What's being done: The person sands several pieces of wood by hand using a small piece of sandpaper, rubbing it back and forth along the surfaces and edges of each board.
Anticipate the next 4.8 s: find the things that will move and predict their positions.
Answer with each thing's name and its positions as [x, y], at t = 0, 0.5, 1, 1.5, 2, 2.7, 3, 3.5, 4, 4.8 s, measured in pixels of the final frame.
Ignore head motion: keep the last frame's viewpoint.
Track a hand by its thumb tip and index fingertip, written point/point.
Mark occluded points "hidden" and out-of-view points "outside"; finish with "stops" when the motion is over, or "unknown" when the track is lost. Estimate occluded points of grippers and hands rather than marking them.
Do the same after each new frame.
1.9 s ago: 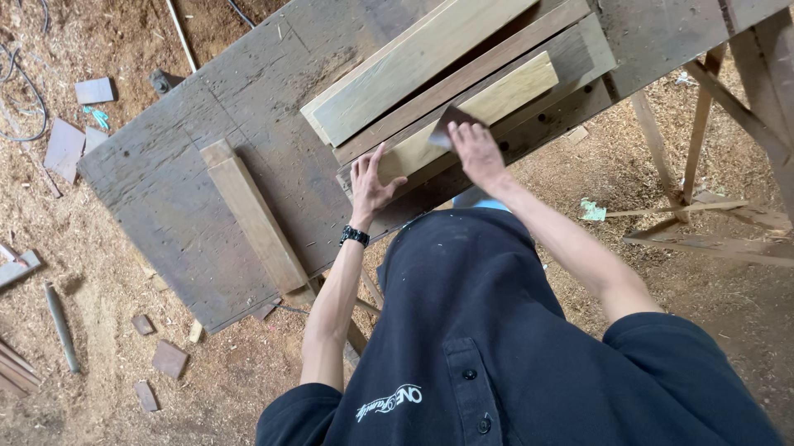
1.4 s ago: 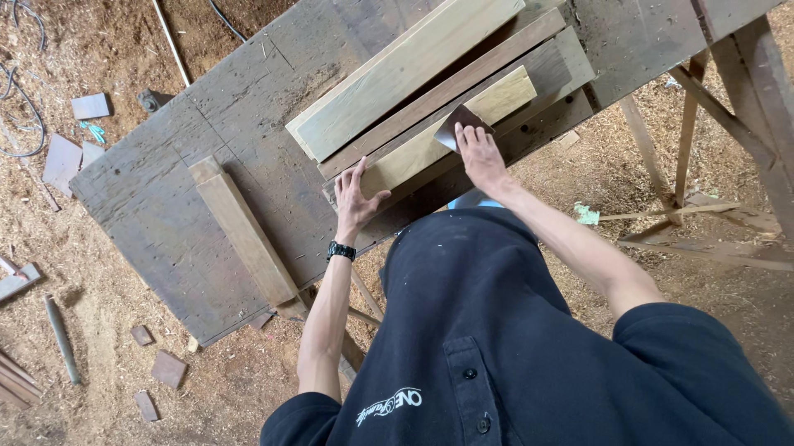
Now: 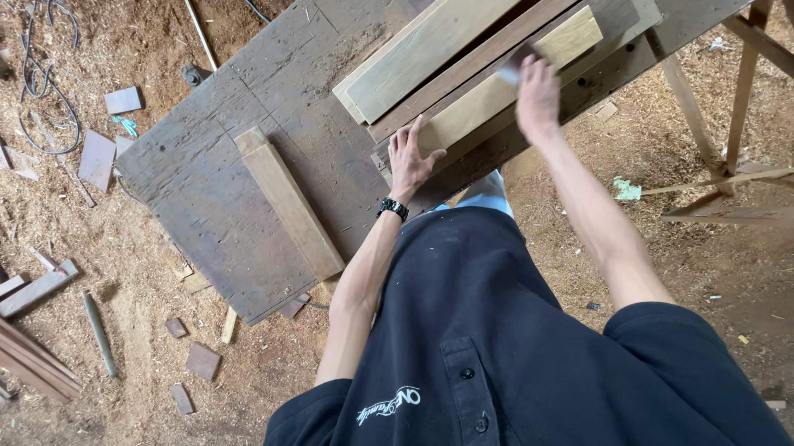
small brown sandpaper piece: [521, 64] [481, 88] [447, 105] [433, 112] [429, 115] [486, 65] [452, 95] [519, 40] [526, 35] [455, 85]
left hand: [444, 154]/[418, 116] [446, 154]/[418, 114] [442, 153]/[403, 108] [443, 155]/[404, 110] [442, 153]/[400, 109] [444, 154]/[406, 110] [442, 153]/[402, 110] [424, 167]/[383, 125] [409, 176]/[369, 136] [406, 173]/[367, 133]
right hand: [525, 87]/[525, 61] [492, 112]/[482, 85] [461, 114]/[446, 95] [455, 114]/[435, 107] [447, 123]/[435, 107] [493, 71]/[495, 63] [458, 103]/[453, 92] [527, 54]/[526, 32] [526, 45]/[526, 32] [467, 97]/[455, 84]

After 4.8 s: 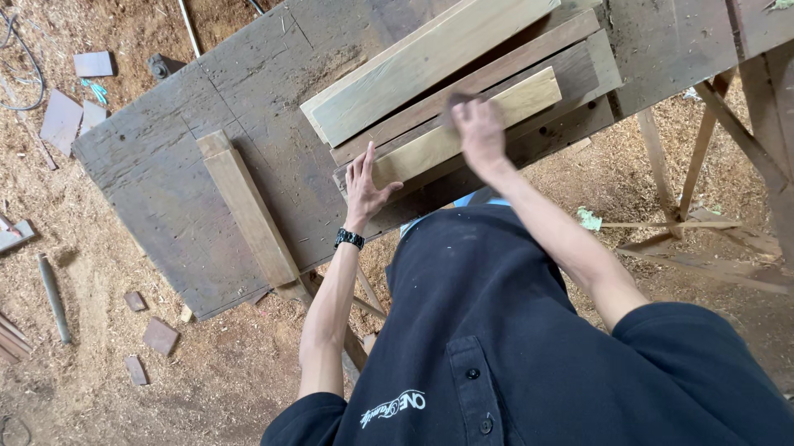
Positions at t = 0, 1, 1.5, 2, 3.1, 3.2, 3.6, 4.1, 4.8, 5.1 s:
small brown sandpaper piece: [462, 108] [525, 75] [460, 112] [431, 146] [494, 102] [486, 115] [531, 80] [559, 69] [573, 48] [577, 51]
left hand: [402, 187]/[369, 143] [430, 172]/[399, 127] [438, 171]/[408, 125] [421, 167]/[409, 123] [425, 183]/[400, 134] [424, 182]/[400, 133] [425, 189]/[403, 140] stops
right hand: [471, 121]/[461, 107] [530, 84]/[529, 67] [472, 125]/[463, 110] [437, 159]/[430, 140] [507, 115]/[500, 96] [499, 129]/[486, 108] [542, 95]/[538, 73] [569, 93]/[556, 71] [577, 90]/[576, 48] [578, 92]/[576, 50]

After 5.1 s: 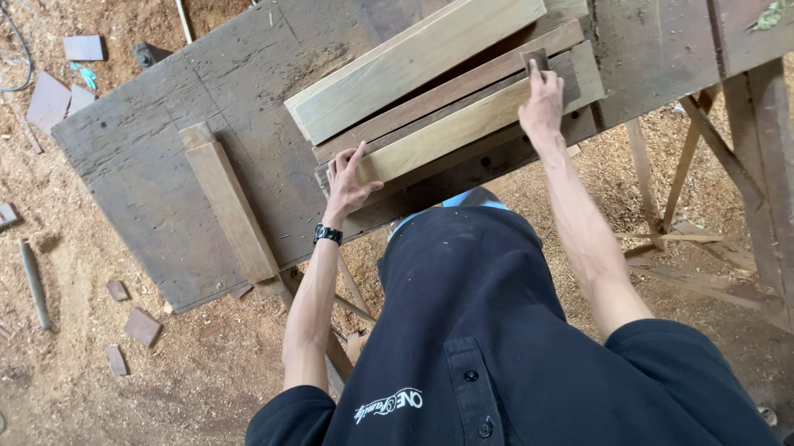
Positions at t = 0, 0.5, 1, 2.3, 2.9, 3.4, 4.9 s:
small brown sandpaper piece: [536, 63] [539, 53] [549, 66] [548, 51] [545, 65] [535, 69] [436, 119]
left hand: [382, 189]/[363, 144] [387, 186]/[368, 140] [389, 186]/[374, 143] [391, 177]/[376, 136] [388, 170]/[373, 129] [384, 169]/[369, 131] [378, 168]/[365, 130]
right hand: [537, 103]/[535, 63] [543, 94]/[535, 55] [552, 102]/[545, 65] [550, 89]/[545, 53] [542, 101]/[541, 63] [533, 104]/[533, 64] [448, 148]/[436, 113]

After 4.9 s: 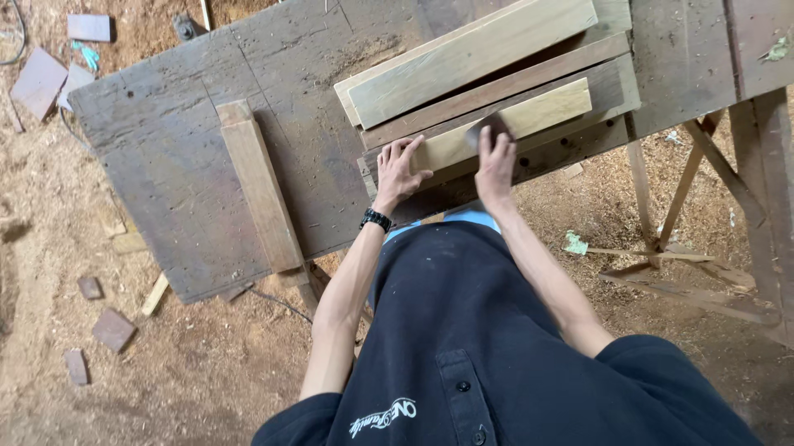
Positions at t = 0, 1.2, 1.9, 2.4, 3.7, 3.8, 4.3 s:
small brown sandpaper piece: [489, 131] [558, 106] [575, 92] [557, 104] [525, 113] [553, 100] [502, 106]
left hand: [430, 176]/[421, 137] [425, 190]/[418, 151] [436, 188]/[427, 150] [437, 188]/[428, 150] [423, 191]/[412, 154] [420, 190]/[409, 152] [408, 183]/[395, 147]
right hand: [497, 161]/[489, 126] [568, 127]/[552, 104] [582, 120]/[565, 92] [564, 130]/[545, 106] [535, 129]/[510, 116] [554, 122]/[537, 102] [517, 128]/[505, 96]

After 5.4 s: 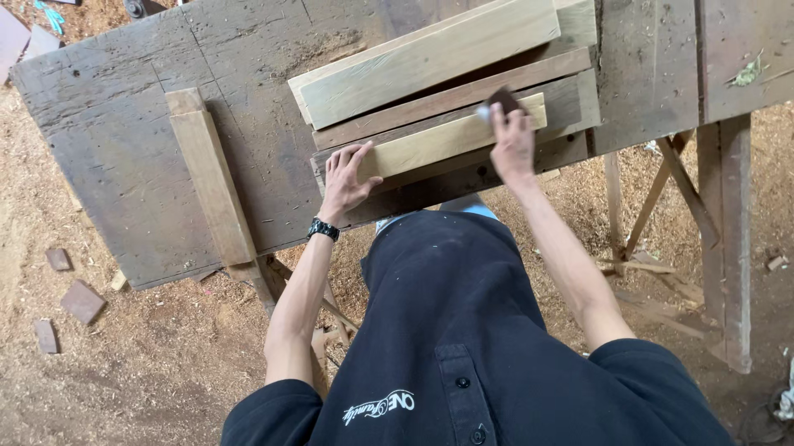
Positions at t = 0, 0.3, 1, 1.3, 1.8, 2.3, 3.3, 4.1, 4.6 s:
small brown sandpaper piece: [499, 105] [461, 120] [456, 120] [485, 100] [447, 129] [442, 133] [350, 167] [488, 186] [521, 162]
narrow yellow wooden board: [445, 139] [445, 139] [445, 139] [445, 139] [440, 135] [312, 150] [252, 145] [244, 166] [244, 166]
wide pale greenish wooden board: [429, 62] [429, 62] [429, 62] [429, 62] [429, 62] [429, 62] [429, 62] [419, 66] [401, 67]
left hand: [380, 183]/[368, 142] [378, 179]/[368, 139] [364, 177]/[347, 138] [363, 176]/[344, 137] [397, 174]/[391, 130] [303, 216]/[267, 192] [293, 210]/[254, 202] [318, 94]/[289, 88] [290, 82]/[255, 61]
right hand: [508, 133]/[496, 103] [479, 139]/[456, 119] [483, 129]/[453, 126] [496, 123]/[478, 104] [468, 151]/[446, 140] [459, 146]/[446, 136] [370, 183]/[348, 177] [492, 201]/[492, 197] [525, 176]/[524, 174]

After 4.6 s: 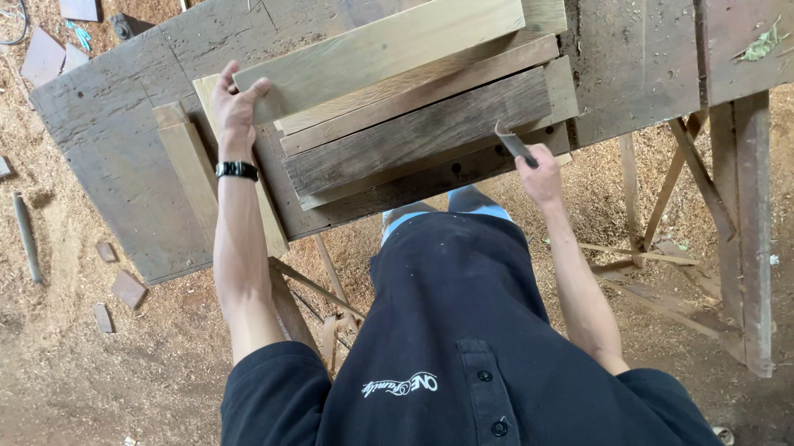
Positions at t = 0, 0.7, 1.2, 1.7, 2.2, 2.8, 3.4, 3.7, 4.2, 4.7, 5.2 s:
small brown sandpaper piece: [515, 144] [414, 97] [401, 105] [559, 53] [427, 113] [390, 110] [521, 128] [529, 122] [485, 74] [440, 98] [411, 103]
wide pale greenish wooden board: [380, 53] [342, 127] [338, 108] [373, 128] [393, 131] [354, 100] [439, 124] [424, 119] [402, 101] [408, 91] [380, 129]
left hand: [267, 80]/[233, 61] [304, 173]/[263, 150] [304, 166]/[249, 146] [324, 195]/[324, 184] [342, 223]/[358, 216] [302, 155]/[251, 123] [386, 207]/[392, 178] [361, 178]/[371, 157] [330, 166]/[322, 152] [340, 158]/[320, 149] [365, 182]/[348, 147]
right hand: [520, 158]/[519, 156] [431, 111]/[422, 94] [414, 122]/[407, 115] [537, 67]/[540, 66] [460, 153]/[446, 143] [417, 122]/[413, 121] [529, 135]/[521, 138] [524, 129]/[520, 138] [483, 96]/[470, 72] [434, 116]/[426, 98] [404, 131]/[401, 115]

